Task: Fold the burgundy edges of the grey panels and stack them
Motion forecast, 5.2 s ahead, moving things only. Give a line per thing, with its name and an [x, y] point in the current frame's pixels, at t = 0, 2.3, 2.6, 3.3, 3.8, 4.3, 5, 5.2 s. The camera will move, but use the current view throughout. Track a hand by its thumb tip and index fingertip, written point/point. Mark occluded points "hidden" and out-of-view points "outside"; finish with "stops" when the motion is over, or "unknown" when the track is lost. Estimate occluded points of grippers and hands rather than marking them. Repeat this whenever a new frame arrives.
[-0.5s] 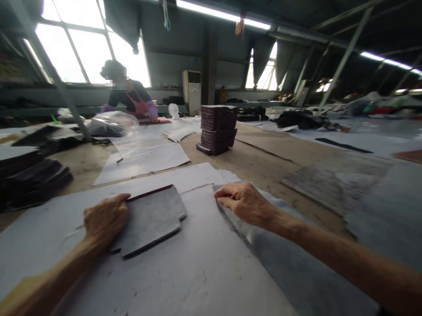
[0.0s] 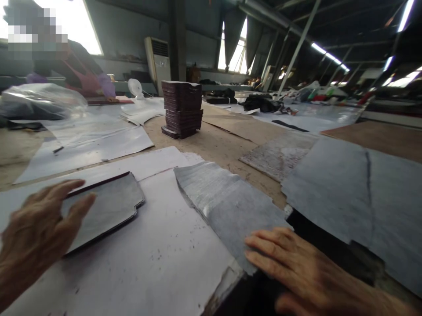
grey panel with burgundy edge: [247, 219] outside outside outside outside outside outside outside
right hand: [279, 285]/[251, 257] outside outside outside unknown

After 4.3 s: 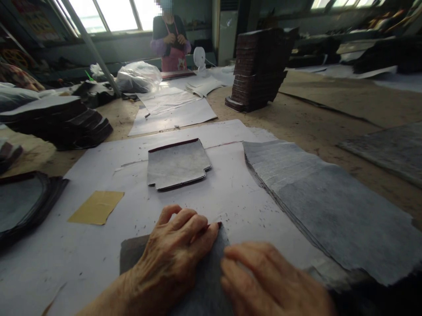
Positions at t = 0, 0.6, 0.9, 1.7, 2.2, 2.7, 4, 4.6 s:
grey panel with burgundy edge: [191, 285] [195, 286] [190, 288] [185, 290] [177, 289] [166, 285] [159, 284] [162, 280]
left hand: [204, 235]/[221, 229] [192, 233]/[210, 225] [179, 240]/[199, 229] [182, 240]/[195, 235] [156, 245]/[174, 238] [143, 247]/[164, 237] [113, 254]/[136, 241] [100, 298]/[128, 270]
right hand: [242, 260]/[224, 250] [241, 245]/[219, 227] [234, 250]/[214, 233] [211, 243]/[194, 233] [202, 246]/[184, 235] [186, 250]/[173, 241] [158, 255]/[141, 244] [167, 249]/[134, 242]

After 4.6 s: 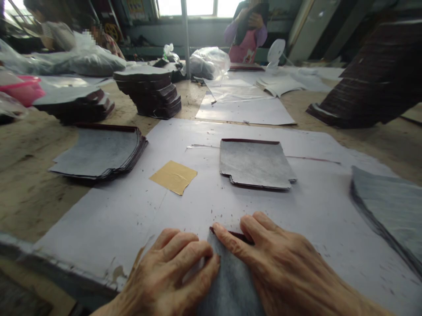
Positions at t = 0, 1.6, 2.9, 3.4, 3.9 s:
grey panel with burgundy edge: [241, 285] [317, 237] [263, 165] [271, 167] [271, 167]
grey panel with burgundy edge: [402, 215] [402, 215] [402, 215] [402, 215] outside
left hand: [197, 277]/[219, 260] [241, 197]/[244, 198] [232, 138]/[229, 140] unknown
right hand: [256, 258]/[217, 230] [371, 212]/[376, 227] [274, 134]/[276, 134] outside unknown

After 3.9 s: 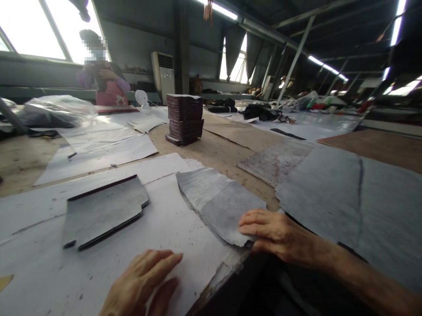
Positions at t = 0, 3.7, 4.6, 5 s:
grey panel with burgundy edge: [231, 211] outside outside outside
left hand: [181, 277]/[192, 258] [121, 272]/[132, 264] [130, 261]/[154, 254] [135, 272]/[155, 260]

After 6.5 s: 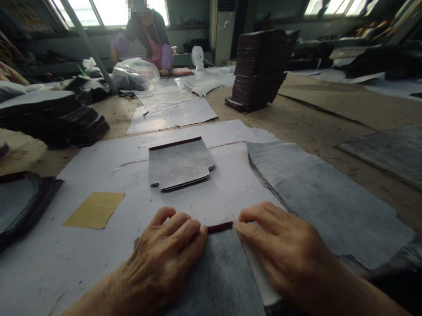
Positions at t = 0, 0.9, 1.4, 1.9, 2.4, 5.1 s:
grey panel with burgundy edge: [204, 279] [184, 288] [175, 286] [172, 286] [165, 286] hidden
left hand: [193, 241]/[211, 232] [164, 245]/[187, 236] [145, 242]/[169, 234] [148, 249]/[168, 239] [127, 251]/[149, 238] unknown
right hand: [253, 233]/[234, 231] [219, 250]/[200, 236] [200, 248]/[181, 236] [179, 254]/[169, 242] [178, 248]/[160, 239] unknown

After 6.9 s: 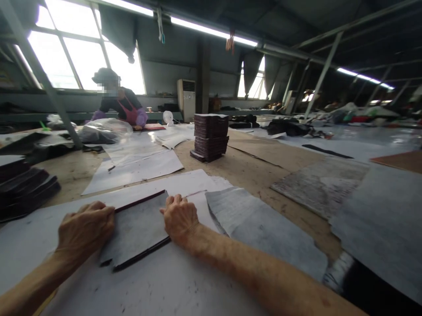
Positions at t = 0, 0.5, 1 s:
grey panel with burgundy edge: [137, 228] [143, 233] [158, 221]
grey panel with burgundy edge: [274, 233] [274, 233] [289, 242]
left hand: [109, 212]/[110, 217] [110, 215]/[117, 208] unknown
right hand: [163, 211]/[169, 204] [276, 277]/[268, 268] [295, 283]/[281, 276]

